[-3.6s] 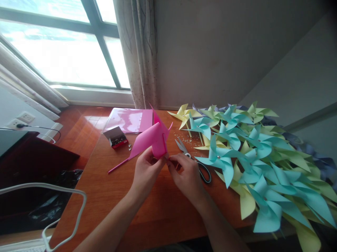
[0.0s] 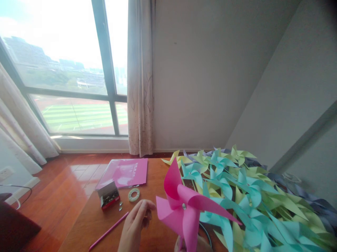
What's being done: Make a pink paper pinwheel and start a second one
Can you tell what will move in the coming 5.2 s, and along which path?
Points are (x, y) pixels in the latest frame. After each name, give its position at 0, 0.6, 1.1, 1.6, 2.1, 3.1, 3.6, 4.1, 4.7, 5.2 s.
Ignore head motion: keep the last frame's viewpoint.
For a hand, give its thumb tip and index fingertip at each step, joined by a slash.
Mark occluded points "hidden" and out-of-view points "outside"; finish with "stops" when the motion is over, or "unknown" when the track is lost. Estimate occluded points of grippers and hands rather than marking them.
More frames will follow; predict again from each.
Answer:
pink paper pinwheel: hidden hidden hidden hidden (175, 207) (155, 191) (160, 195) (167, 196) (254, 149) (238, 156)
left hand: (150, 203)/(153, 215) (151, 204)/(151, 213) (151, 204)/(152, 216) (154, 206)/(157, 214) (159, 209)/(156, 207) (169, 218)/(165, 210) unknown

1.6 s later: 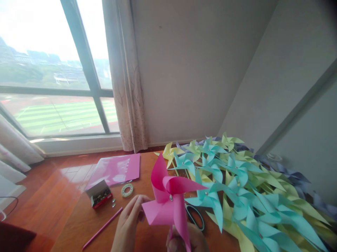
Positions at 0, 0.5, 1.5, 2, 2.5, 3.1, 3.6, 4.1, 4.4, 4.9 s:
pink paper pinwheel: hidden (166, 198) (146, 185) (151, 188) (158, 188) (241, 135) (227, 143) (224, 146) stops
left hand: (145, 200)/(149, 206) (150, 202)/(148, 201) (162, 209)/(158, 201) unknown

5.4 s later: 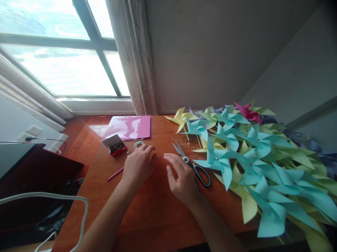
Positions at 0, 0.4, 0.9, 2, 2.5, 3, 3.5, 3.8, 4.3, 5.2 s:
pink square paper sheet: hidden hidden hidden (148, 124) (178, 130) (156, 191) (153, 193) (153, 193) (153, 193) (159, 189)
left hand: (154, 153)/(155, 150) (148, 136)/(148, 136) (149, 135)/(147, 137) (152, 131)/(152, 133) (166, 146)/(169, 143) (143, 236)/(154, 225) (158, 229)/(164, 227) (160, 229)/(164, 230) (159, 229)/(164, 225) (169, 211)/(170, 222)
right hand: (171, 168)/(162, 159) (165, 171)/(157, 168) (164, 172)/(157, 171) (163, 169)/(158, 162) (173, 160)/(175, 144) (198, 171)/(199, 156) (174, 225)/(166, 222) (170, 228)/(165, 231) (170, 226)/(163, 231) (179, 220)/(173, 223)

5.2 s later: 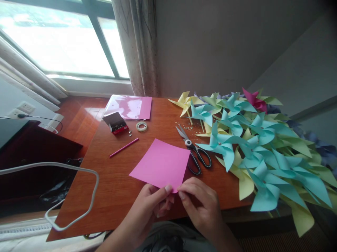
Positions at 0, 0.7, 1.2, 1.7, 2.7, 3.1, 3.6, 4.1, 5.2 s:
pink square paper sheet: (162, 165) (164, 164) (158, 169) (161, 176) (153, 174) (154, 172) (163, 177) (166, 180) (166, 183)
left hand: (173, 185)/(172, 195) (151, 199)/(158, 185) (149, 195)/(158, 188) (147, 192)/(153, 186) (173, 205)/(169, 181) (171, 203)/(168, 181) (155, 177)/(158, 162) (162, 169)/(163, 172) (162, 169)/(163, 172)
right hand: (182, 193)/(176, 194) (183, 188)/(179, 191) (176, 195)/(172, 198) (178, 185)/(172, 172) (162, 161)/(152, 154) (156, 163)/(150, 155) (164, 165)/(160, 163) (169, 164)/(166, 166) (169, 165)/(166, 168)

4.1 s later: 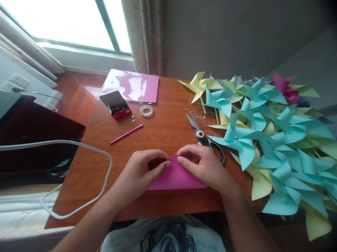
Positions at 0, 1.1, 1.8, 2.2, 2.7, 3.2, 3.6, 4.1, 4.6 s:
pink square paper sheet: (174, 176) (175, 179) (170, 174) (168, 167) stops
left hand: (171, 163)/(171, 166) (170, 163)/(171, 166) (165, 159)/(165, 163) (163, 157)/(165, 150) (177, 180)/(175, 163) (177, 181)/(175, 163) (178, 191)/(177, 169) (192, 222)/(179, 174) (189, 221)/(183, 175)
right hand: (179, 158)/(175, 160) (178, 159)/(174, 162) (173, 154)/(171, 157) (170, 147)/(169, 151) (170, 146)/(170, 150) (170, 149)/(171, 151) (170, 148)/(171, 150) (171, 147)/(171, 149) (172, 151)/(173, 150)

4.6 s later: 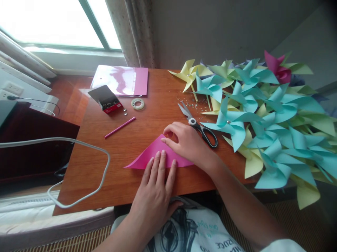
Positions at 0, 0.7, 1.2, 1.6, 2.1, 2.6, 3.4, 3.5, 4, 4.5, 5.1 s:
pink square paper sheet: (161, 153) (162, 153) (161, 154) (161, 156) (161, 156) (162, 160) (163, 163) (164, 163) (167, 162) (166, 161) (165, 157)
left hand: (185, 201)/(176, 161) (183, 199)/(182, 164) (172, 199)/(168, 166) (129, 203)/(126, 173) (158, 207)/(150, 174) (158, 201)/(160, 175) (154, 171)/(152, 168) (152, 170)/(151, 167) (138, 174)/(147, 152) (153, 177)/(165, 170) (145, 174)/(152, 171)
right hand: (164, 140)/(165, 138) (196, 172)/(185, 161) (188, 179)/(183, 164) (188, 179)/(183, 163) (187, 161)/(186, 150) (188, 169)/(184, 171) (189, 186)/(170, 171) (190, 180)/(169, 170) (186, 171)/(174, 166) (185, 172)/(173, 167) (189, 169)/(181, 167)

